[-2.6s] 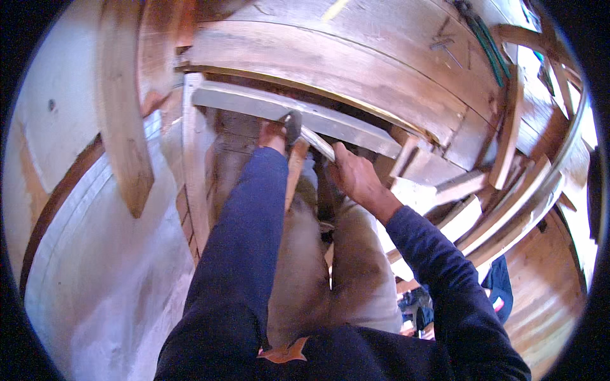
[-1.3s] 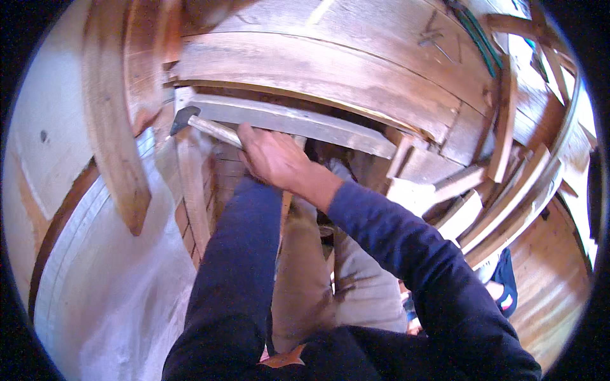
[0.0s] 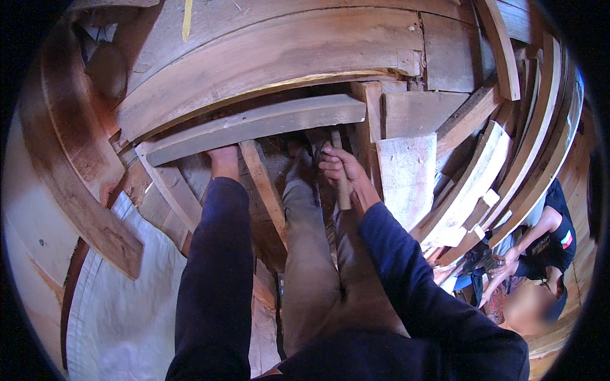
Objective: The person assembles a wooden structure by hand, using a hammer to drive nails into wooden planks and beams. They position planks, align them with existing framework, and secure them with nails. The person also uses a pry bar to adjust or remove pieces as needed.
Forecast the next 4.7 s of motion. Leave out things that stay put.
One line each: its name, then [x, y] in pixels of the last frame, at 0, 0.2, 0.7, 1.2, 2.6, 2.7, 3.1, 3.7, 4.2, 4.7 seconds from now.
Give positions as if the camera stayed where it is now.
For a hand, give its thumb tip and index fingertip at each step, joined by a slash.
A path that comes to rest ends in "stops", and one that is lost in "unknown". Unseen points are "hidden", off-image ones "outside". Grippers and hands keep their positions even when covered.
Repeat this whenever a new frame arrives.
hammer with wooden handle: [338, 157] [345, 156] [345, 152] [336, 164] [170, 151] [233, 140] [433, 175] [422, 193] [419, 222] [389, 263]
right hand: [325, 145]/[332, 150] [333, 146]/[338, 146] [332, 146]/[338, 147] [326, 154]/[330, 160] [191, 171]/[197, 152] [244, 176]/[254, 152] [416, 192]/[422, 188] [412, 209]/[420, 198] [404, 243]/[409, 229] [375, 273]/[376, 268]

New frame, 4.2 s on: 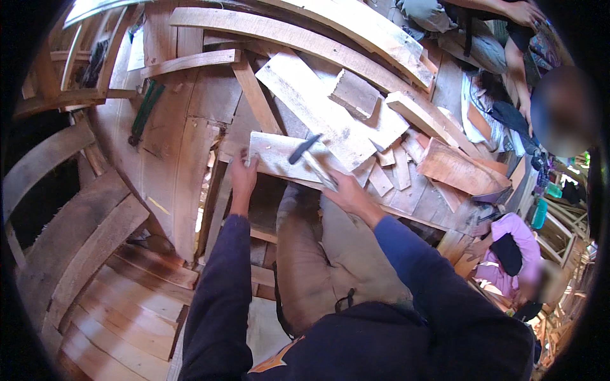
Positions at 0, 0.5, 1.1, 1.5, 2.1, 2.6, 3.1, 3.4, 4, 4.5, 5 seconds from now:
hammer with wooden handle: [317, 169] [377, 201] [381, 173] [375, 173] [396, 172] stops
pale wooden batten: [421, 120] [421, 120] [421, 120] [430, 125] [401, 128] [352, 188] [250, 214] [237, 214] [239, 215] [231, 180] [193, 108]
left hand: [256, 156]/[245, 150] [270, 119]/[252, 121] [355, 110]/[359, 91] [398, 108]/[399, 93] [359, 111]/[349, 114] [273, 222]/[269, 212] [250, 239]/[251, 237] [225, 226]/[235, 215] [225, 223]/[236, 211] stops
right hand: [326, 190]/[328, 176] [377, 218]/[381, 213] [383, 188]/[391, 175] [378, 188]/[388, 175] [403, 180]/[404, 168] [409, 173]/[393, 154] [262, 224]/[247, 216] [242, 215]/[229, 212] [243, 213]/[230, 213] [244, 125]/[248, 105] [236, 60]/[235, 38]

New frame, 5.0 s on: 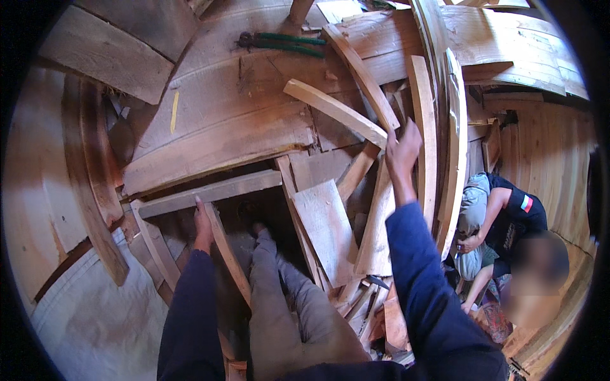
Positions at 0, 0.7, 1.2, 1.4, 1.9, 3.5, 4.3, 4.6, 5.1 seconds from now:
pale wooden batten: [338, 112] [343, 127] [343, 127] [343, 127] [343, 127] hidden hidden hidden hidden
brown wooden batten: [365, 76] [359, 67] [258, 179] [227, 264] [218, 205] [208, 199] [211, 208] stops
left hand: [195, 198]/[208, 204] [202, 193]/[211, 200] [200, 201]/[209, 201] [194, 202]/[207, 200] [196, 197]/[212, 193] [213, 203]/[207, 197] [209, 205]/[205, 200] [192, 193]/[196, 191] [186, 190]/[194, 187]
right hand: [388, 130]/[407, 121] [380, 98]/[388, 91] [278, 247]/[268, 221] [240, 248]/[231, 229] [235, 203]/[235, 192] [219, 195]/[211, 194] [219, 200]/[212, 201] [222, 201]/[219, 202] [223, 201]/[221, 203]

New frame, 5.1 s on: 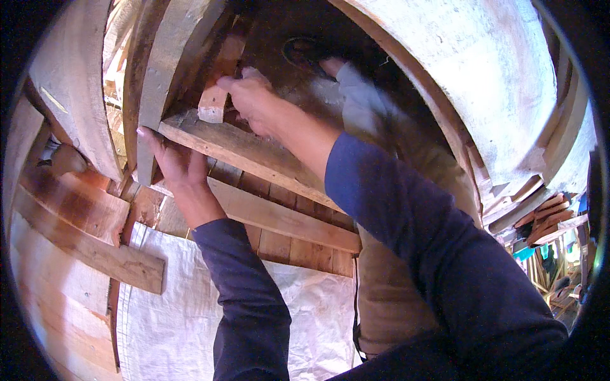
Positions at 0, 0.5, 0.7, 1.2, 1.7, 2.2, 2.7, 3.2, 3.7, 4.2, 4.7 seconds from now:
brown wooden batten: [216, 95] [193, 97] [192, 100] [191, 97] [204, 94] [216, 88] [222, 90] [225, 84] [210, 90] [200, 93] [198, 92]
left hand: [137, 130]/[162, 102] [154, 118]/[177, 101] [167, 110]/[183, 101] [187, 108]/[185, 102] [194, 105]/[185, 99] [197, 101]/[196, 95] [130, 193]/[132, 191] [125, 174]/[117, 176] [128, 170]/[117, 176] [195, 115]/[149, 108] [190, 116]/[147, 111]
right hand: [216, 79]/[225, 78] [203, 87]/[198, 97] [204, 85]/[203, 93] [207, 86]/[203, 96] [213, 87]/[204, 97] [227, 76]/[219, 86] [231, 78]/[220, 84] [234, 81]/[223, 82] [220, 78]/[228, 86] [218, 106]/[227, 90] [214, 109]/[222, 94]

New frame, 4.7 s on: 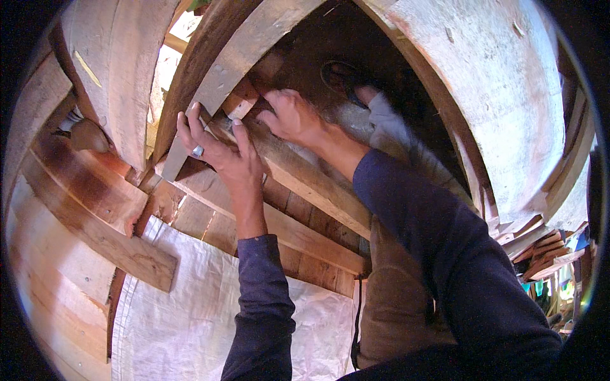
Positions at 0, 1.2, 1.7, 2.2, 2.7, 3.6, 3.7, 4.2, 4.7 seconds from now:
brown wooden batten: [242, 98] [242, 102] [254, 113] hidden hidden hidden hidden hidden hidden
hand saw: hidden hidden hidden hidden [542, 306] [542, 306] [542, 306] [540, 312] [555, 325]
left hand: [236, 121]/[194, 106] [233, 120]/[194, 106] [221, 190]/[207, 149] unknown
right hand: [256, 117]/[265, 105] [266, 109]/[277, 101] [271, 156]/[281, 81] unknown

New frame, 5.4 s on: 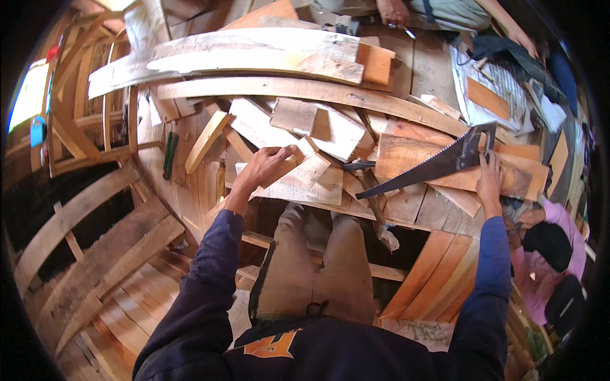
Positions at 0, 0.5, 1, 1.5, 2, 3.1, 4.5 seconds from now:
brown wooden batten: [272, 171] [245, 202] [216, 234] [194, 220] [208, 234] [208, 232] [201, 222]
hand saw: [438, 164] [429, 172] [358, 230] [180, 206] [184, 220] [191, 216] [167, 201]
left hand: [291, 154]/[288, 151] [258, 173]/[258, 178] [225, 205]/[227, 207] [189, 193]/[195, 192] [204, 203]/[212, 209] [208, 194]/[217, 207] [209, 188]/[212, 199]
right hand: [483, 175]/[482, 153] [492, 173]/[489, 153] [402, 235]/[403, 223] [260, 251]/[274, 235] [241, 248]/[253, 232] [267, 248]/[268, 231] [248, 245]/[254, 233]

